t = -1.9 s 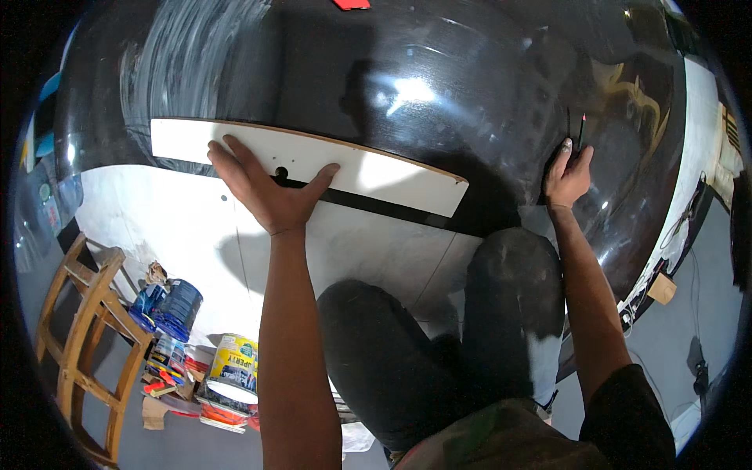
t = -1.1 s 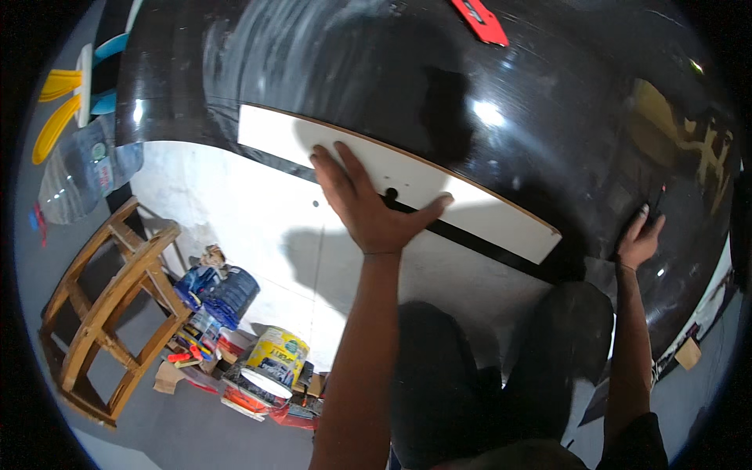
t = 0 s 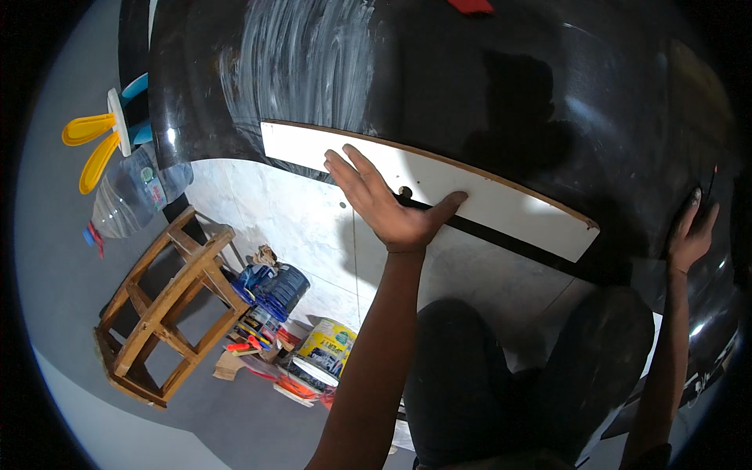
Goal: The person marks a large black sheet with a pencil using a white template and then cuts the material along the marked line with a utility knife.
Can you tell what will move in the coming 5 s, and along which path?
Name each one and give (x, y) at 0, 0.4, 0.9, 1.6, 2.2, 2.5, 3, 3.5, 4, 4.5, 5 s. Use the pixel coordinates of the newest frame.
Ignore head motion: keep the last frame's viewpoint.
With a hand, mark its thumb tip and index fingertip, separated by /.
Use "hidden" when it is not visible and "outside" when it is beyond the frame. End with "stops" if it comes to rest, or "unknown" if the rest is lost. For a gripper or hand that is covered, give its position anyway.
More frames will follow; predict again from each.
white rectangular template board: (425, 180) (428, 182) (432, 185) (437, 183) (436, 183) (438, 184) (435, 180) (432, 178) (419, 175) (415, 172) (405, 175)
dark green pencil with red end: (711, 184) (711, 184) (708, 179) (638, 203) (621, 213) (623, 203) (620, 202) (612, 202) (612, 197) (567, 161) (309, 95)
right hand: (695, 197)/(711, 197) (696, 195)/(710, 194) (692, 188)/(704, 190) (599, 232)/(612, 224) (590, 235)/(589, 222) (589, 231)/(592, 228) (592, 226)/(597, 234) (595, 222)/(601, 234) (597, 225)/(603, 233) (565, 192)/(578, 154) (325, 104)/(319, 87)

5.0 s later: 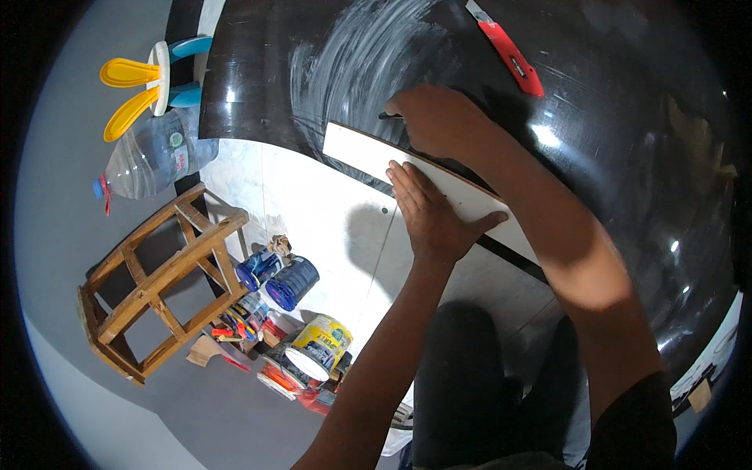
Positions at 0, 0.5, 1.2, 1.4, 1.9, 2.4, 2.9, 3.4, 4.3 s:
white rectangular template board: (447, 196) (448, 199) (459, 198) (460, 192) (463, 197) (462, 196) (464, 199) (464, 197) (445, 214)
dark green pencil with red end: (389, 115) hidden hidden hidden hidden hidden (548, 218) (595, 132) (635, 116)
left hand: (500, 218)/(404, 163) (496, 218)/(414, 158) (492, 209)/(410, 156) (495, 210)/(409, 157) (500, 214)/(410, 155) (493, 209)/(401, 159) (493, 208)/(399, 159) (491, 209)/(400, 160) (472, 231)/(405, 184)
right hand: (402, 127)/(398, 112) (400, 158)/(399, 145) (371, 136)/(368, 133) (384, 141)/(379, 134) (434, 172)/(434, 163) (518, 203)/(508, 197) (574, 237)/(566, 236) (616, 176)/(607, 148) (629, 143)/(638, 123)

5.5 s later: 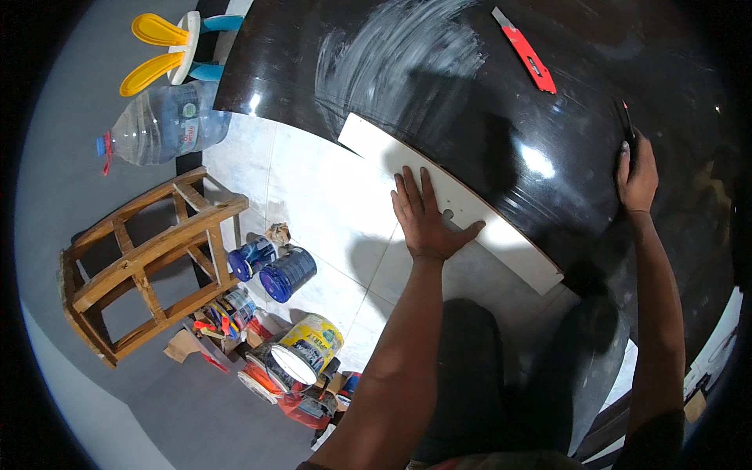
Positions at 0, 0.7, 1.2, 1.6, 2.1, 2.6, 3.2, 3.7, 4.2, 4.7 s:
white rectangular template board: (456, 202) (458, 204) (458, 208) (458, 210) (452, 202) (454, 207) (458, 220) (457, 204) (458, 200) (456, 190)
dark green pencil with red end: (630, 123) (632, 125) (630, 122) (631, 123) (629, 122) (628, 132) (643, 154) (630, 125) (633, 141) (646, 163)
left hand: (477, 224)/(421, 170) (466, 222)/(420, 167) (466, 216)/(418, 166) (468, 218)/(416, 169) (471, 224)/(418, 169) (484, 233)/(428, 184) (489, 248)/(434, 198) (481, 225)/(425, 174) (460, 204)/(414, 162) (456, 186)/(411, 152)
right hand: (630, 144)/(636, 127) (629, 146)/(636, 130) (623, 144)/(631, 128) (623, 146)/(631, 129) (627, 144)/(633, 129) (630, 161)/(642, 147) (637, 176)/(652, 161) (628, 148)/(641, 134) (620, 135)/(641, 120) (683, 215)/(692, 200)

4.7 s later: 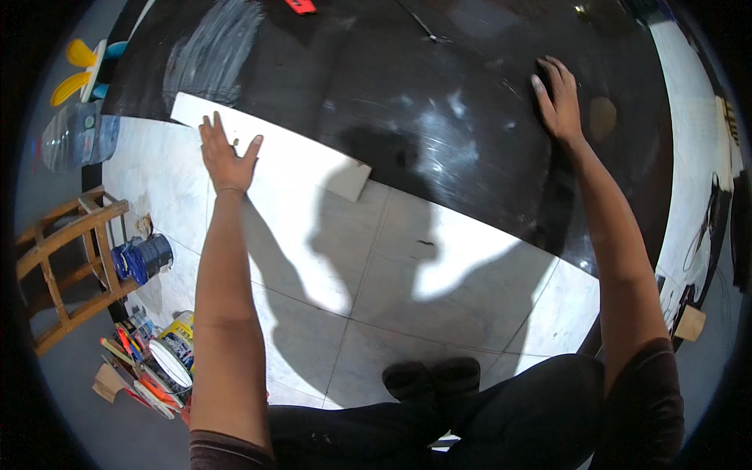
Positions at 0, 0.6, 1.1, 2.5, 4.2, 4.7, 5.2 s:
white rectangular template board: (261, 140) (251, 146) (251, 142) (256, 141) (236, 140) (227, 147) (245, 147)
left hand: (260, 136)/(213, 113) (249, 138)/(210, 115) (242, 135)/(210, 113) (246, 139)/(211, 117) (250, 139)/(215, 124) (255, 141)/(222, 129) (263, 155)/(234, 143)
right hand: (533, 77)/(541, 61) (519, 83)/(535, 61) (518, 170)/(538, 114) (516, 169)/(537, 112) (526, 195)/(556, 123) (542, 202)/(564, 143) (348, 94)/(370, 80)

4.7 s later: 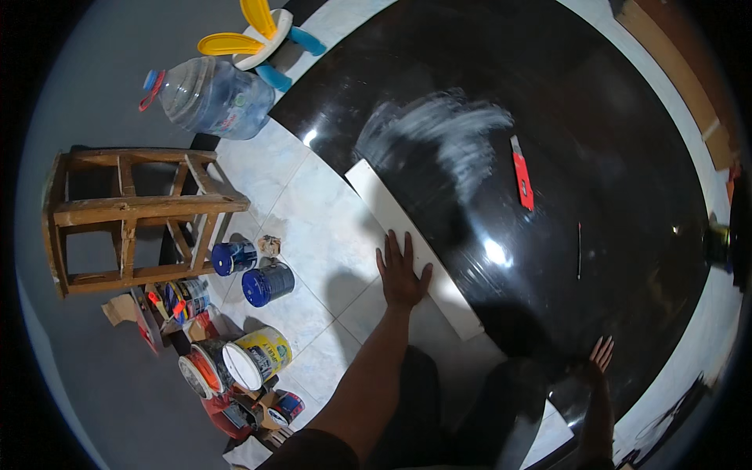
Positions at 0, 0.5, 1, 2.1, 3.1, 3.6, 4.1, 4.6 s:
white rectangular template board: (417, 250) (428, 255) (430, 260) (348, 162) (354, 168) (355, 169) (367, 164) (356, 158)
left hand: (442, 262)/(418, 231) (442, 273)/(419, 244) (451, 280)/(430, 255) (359, 167)/(326, 151) (411, 206)/(367, 180) (375, 185)/(333, 129) (389, 186)/(342, 133) (380, 182)/(333, 126)
right hand: (576, 369)/(612, 339) (528, 288)/(541, 272) (416, 132)/(425, 102) (415, 133)/(426, 101) (413, 132)/(423, 100) (415, 133)/(424, 100) stops

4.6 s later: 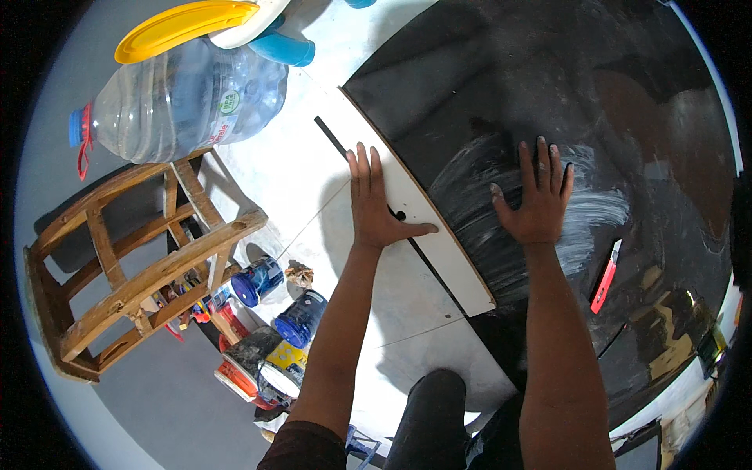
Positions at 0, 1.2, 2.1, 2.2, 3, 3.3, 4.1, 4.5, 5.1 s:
white rectangular template board: (408, 202) (410, 204) (409, 208) (425, 230) (427, 234) (430, 234) (434, 235) (435, 234) (396, 211)
left hand: (434, 232)/(375, 149) (430, 223)/(373, 148) (414, 190)/(365, 138) (413, 188)/(366, 138) (406, 181)/(361, 135) (406, 183)/(363, 136) (409, 183)/(364, 136) (405, 180)/(364, 136) (396, 176)/(361, 135)
right hand: (497, 186)/(523, 143) (496, 185)/(524, 145) (463, 311)/(497, 295) (460, 306)/(495, 292) (463, 307)/(495, 291) (466, 309)/(497, 292) (474, 308)/(498, 290) (473, 309)/(499, 291) (471, 332)/(489, 317)

